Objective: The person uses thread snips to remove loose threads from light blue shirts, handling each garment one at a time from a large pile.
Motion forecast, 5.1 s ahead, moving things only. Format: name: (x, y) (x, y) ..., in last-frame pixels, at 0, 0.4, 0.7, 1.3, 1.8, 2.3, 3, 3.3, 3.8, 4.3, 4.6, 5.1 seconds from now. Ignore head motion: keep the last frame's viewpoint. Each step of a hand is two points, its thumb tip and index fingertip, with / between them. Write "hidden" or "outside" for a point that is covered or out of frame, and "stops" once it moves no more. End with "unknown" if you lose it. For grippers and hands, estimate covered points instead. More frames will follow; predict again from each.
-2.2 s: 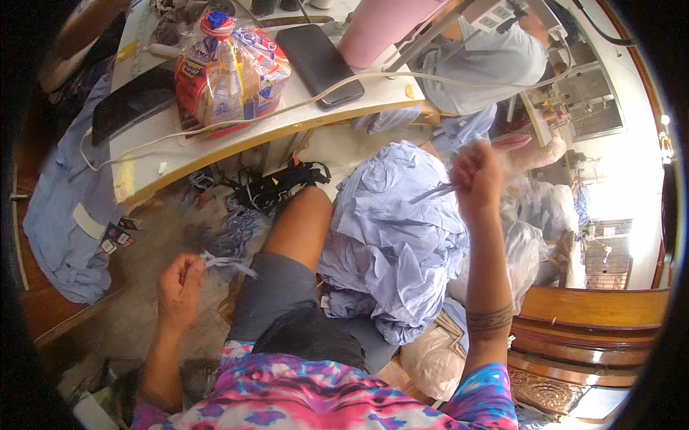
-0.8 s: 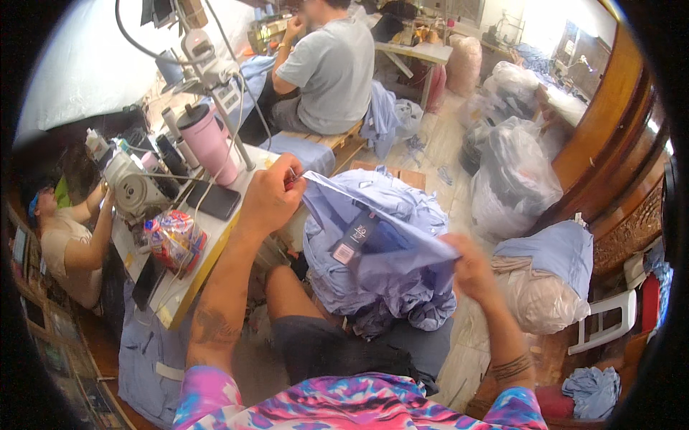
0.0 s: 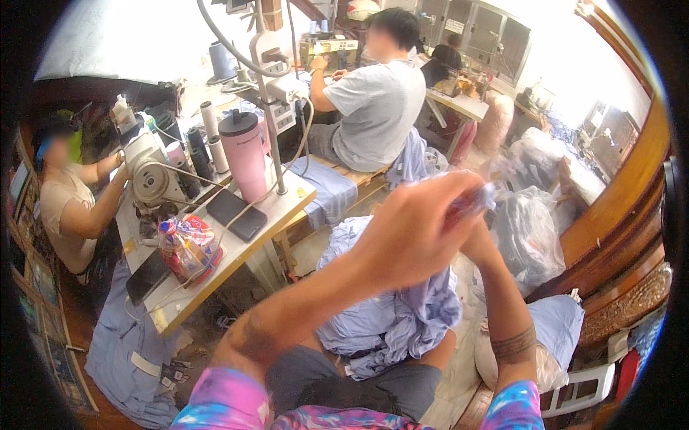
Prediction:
red-handled thread snips: (461, 206) (297, 352) (289, 349) (350, 290) (326, 290) (331, 327) (350, 323) (348, 328) (343, 339) (351, 341) (373, 342) (370, 357)
light blue shirt: (422, 288) (367, 166) (309, 174) (334, 200) stops
light blue shirt: hidden (374, 296) (374, 296) (374, 296) (380, 289) (385, 289) stops
left hand: (472, 217)/(475, 192) (307, 347)/(307, 346) (298, 346)/(297, 347) (361, 296)/(349, 293) (344, 293)/(340, 295) (348, 327)/(345, 330) (374, 327)/(373, 330) (369, 331)/(370, 328) (366, 339)/(372, 335) (383, 341)/(386, 344) (399, 346)/(403, 345) (398, 360)/(401, 355)
right hand: (444, 213)/(431, 195) (345, 97)/(346, 102) (311, 130)/(313, 139) (414, 323)/(439, 309) (474, 278)/(474, 280) (377, 336)/(382, 329) (390, 353)/(394, 344) (385, 353)/(376, 355) (390, 342)/(389, 341) (431, 352)/(433, 347) (429, 355)/(430, 350) (416, 362)/(406, 354)

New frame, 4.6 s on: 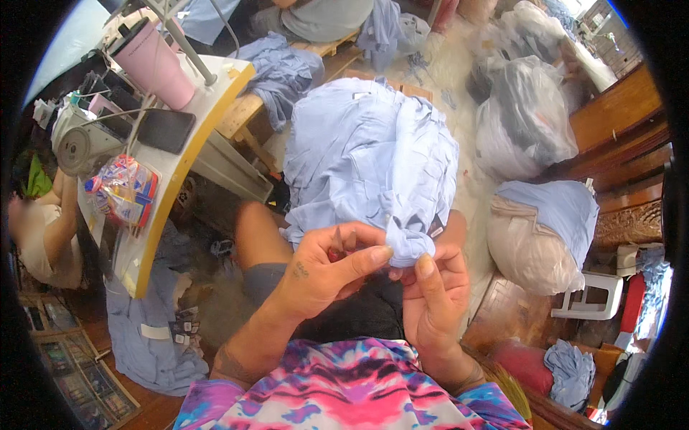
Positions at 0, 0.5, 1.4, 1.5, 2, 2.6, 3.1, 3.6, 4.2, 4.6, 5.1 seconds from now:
red-handled thread snips: (337, 249) (341, 271) (358, 282) (349, 281) (331, 271) (326, 282) (330, 282) (327, 281) (319, 282) (319, 277) (317, 273)
left hand: (377, 250)/(385, 247) (382, 270)/(386, 261) (373, 293)/(364, 257) (366, 288)/(355, 255) (352, 264)/(349, 252) (342, 288)/(341, 255) (338, 293)/(342, 257) (334, 293)/(337, 258) (334, 292)/(330, 267) (339, 286)/(335, 274) (344, 285)/(341, 264)
right hand: (427, 262)/(426, 254) (410, 268)/(395, 257) (403, 255)/(387, 251) (398, 255)/(382, 251) (371, 262)/(377, 252) (360, 263)/(364, 248) (358, 264)/(360, 250) (358, 265)/(354, 249) (361, 271)/(348, 256) (360, 271)/(346, 259) (362, 269)/(362, 251)

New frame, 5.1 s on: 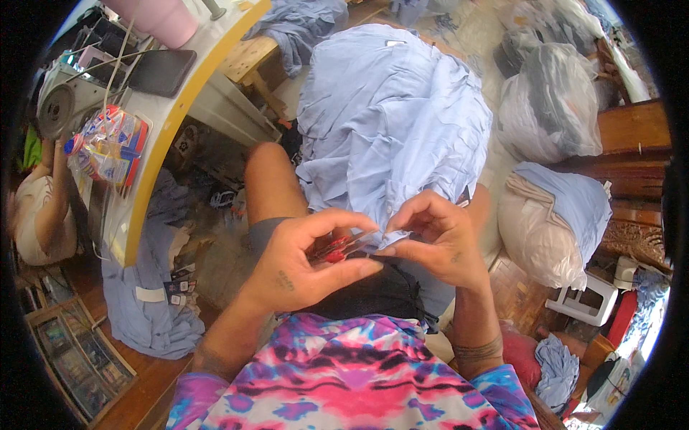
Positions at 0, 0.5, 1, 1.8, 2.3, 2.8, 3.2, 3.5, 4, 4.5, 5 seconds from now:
red-handled thread snips: (338, 248) (348, 247) (348, 247) (347, 240) (335, 225) (336, 252) (336, 251) (335, 250) (332, 243) (326, 228) (334, 232)
left hand: (372, 266)/(368, 238) (370, 250)/(371, 244) (362, 253)/(365, 248) (360, 244)/(363, 235) (359, 228)/(362, 223) (354, 261)/(355, 225) (354, 260)/(355, 223) (354, 257)/(355, 222) (352, 253)/(350, 227) (351, 234)/(351, 221) (349, 235)/(348, 217)
right hand: (391, 244)/(392, 223) (391, 251)/(396, 235) (390, 251)/(397, 235) (387, 246)/(395, 233) (383, 238)/(391, 224) (384, 234)/(386, 218) (381, 233)/(384, 216) (382, 231)/(383, 216) (380, 228)/(388, 207) (381, 236)/(386, 228) (379, 236)/(385, 229)

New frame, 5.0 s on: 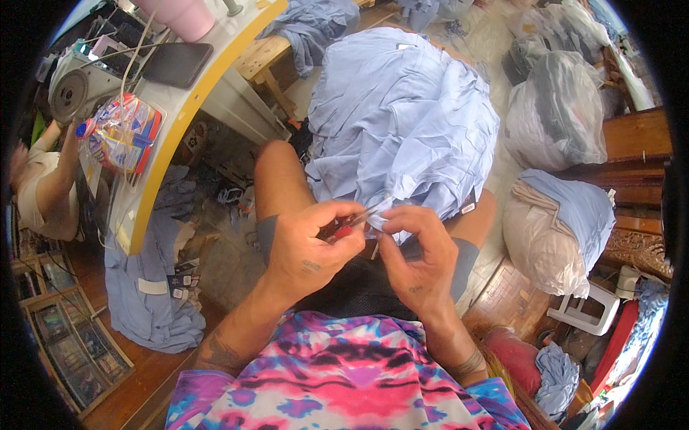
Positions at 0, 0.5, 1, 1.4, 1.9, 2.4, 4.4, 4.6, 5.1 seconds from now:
red-handled thread snips: (343, 227) (355, 238) (340, 227) (357, 236) (349, 233) (346, 229) (306, 224) (321, 219) (333, 224)
light blue shirt: (403, 123) (403, 123) (398, 121) (393, 120) (387, 121) (387, 122) (387, 125) (386, 124) (392, 124)
left hand: (358, 230)/(358, 212) (366, 234)/(366, 214) (364, 227)/(364, 212) (360, 247)/(368, 233) (350, 245)/(361, 233) (343, 240)/(357, 232) (340, 217)/(336, 207) (347, 214)/(347, 216) (357, 219)/(353, 215)
right hand: (387, 232)/(394, 225) (390, 227)/(375, 225) (392, 215)/(378, 215) (393, 207)/(377, 203) (383, 211)/(369, 207) (376, 213)/(364, 210) (372, 217)/(367, 212) (370, 220)/(365, 213) (384, 217)/(377, 216)

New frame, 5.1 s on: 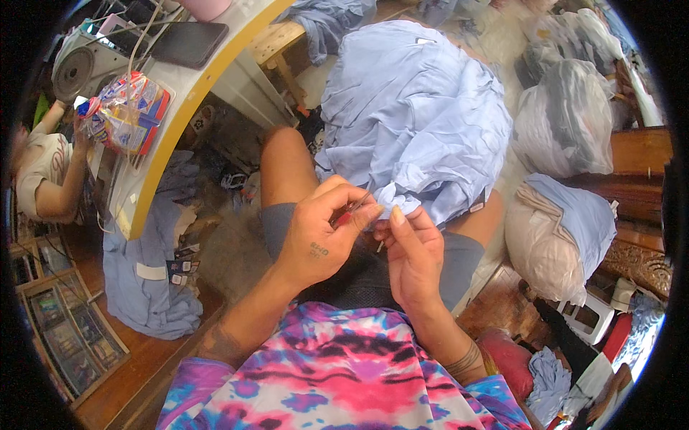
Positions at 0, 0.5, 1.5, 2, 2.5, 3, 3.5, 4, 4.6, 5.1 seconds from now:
red-handled thread snips: (347, 216) (354, 230) (307, 201) (355, 227) (360, 209) (399, 214) (424, 233) stops
light blue shirt: (415, 118) (415, 120) (429, 123) (428, 116) (430, 111) (435, 119) (439, 126) (431, 127) (425, 131) (423, 129)
left hand: (372, 212)/(367, 208) (369, 225)/(375, 208) (327, 199)/(328, 209) (383, 221)/(377, 201) (396, 202)/(393, 197) (403, 213)/(419, 223) (418, 229)/(439, 243) (418, 232)/(438, 247) (416, 229)/(433, 249) (412, 230)/(430, 250)
right hand: (400, 213)/(393, 210) (402, 213)/(393, 214) (409, 207)/(408, 204) (430, 191)/(417, 198) (426, 196)/(404, 201) (447, 209)/(436, 211) (449, 219)/(441, 219) (443, 219)/(438, 217) stops

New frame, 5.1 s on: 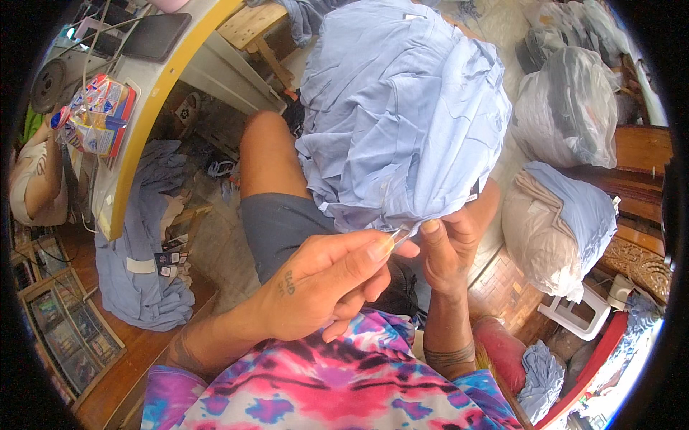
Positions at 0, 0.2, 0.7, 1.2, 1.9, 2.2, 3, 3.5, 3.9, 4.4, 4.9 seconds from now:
red-handled thread snips: (393, 239) (393, 239) (389, 237) (384, 228) (385, 225) (380, 223) (380, 237) (396, 241) (354, 211) (394, 189) (384, 207)
light blue shirt: (403, 113) (404, 112) (403, 111) (403, 108) (410, 108) (415, 107) (417, 117) (421, 115) stops
left hand: (379, 237)/(407, 254) (379, 236)/(407, 253) (377, 237)/(403, 253) (371, 228)/(394, 244) (374, 224)/(386, 251) (369, 223)/(378, 249) (368, 237)/(376, 255) (397, 251)/(393, 243) (363, 225)/(364, 217) (407, 197)/(398, 190) (408, 218)/(404, 215)
right hand: (420, 220)/(419, 217) (420, 220)/(419, 217) (413, 220)/(414, 219) (402, 218)/(402, 218) (402, 220)/(409, 212) (393, 230)/(391, 206) (397, 236)/(406, 212) (413, 237)/(392, 229) (422, 230)/(405, 230) (413, 224)/(390, 226) (428, 228)/(408, 232)

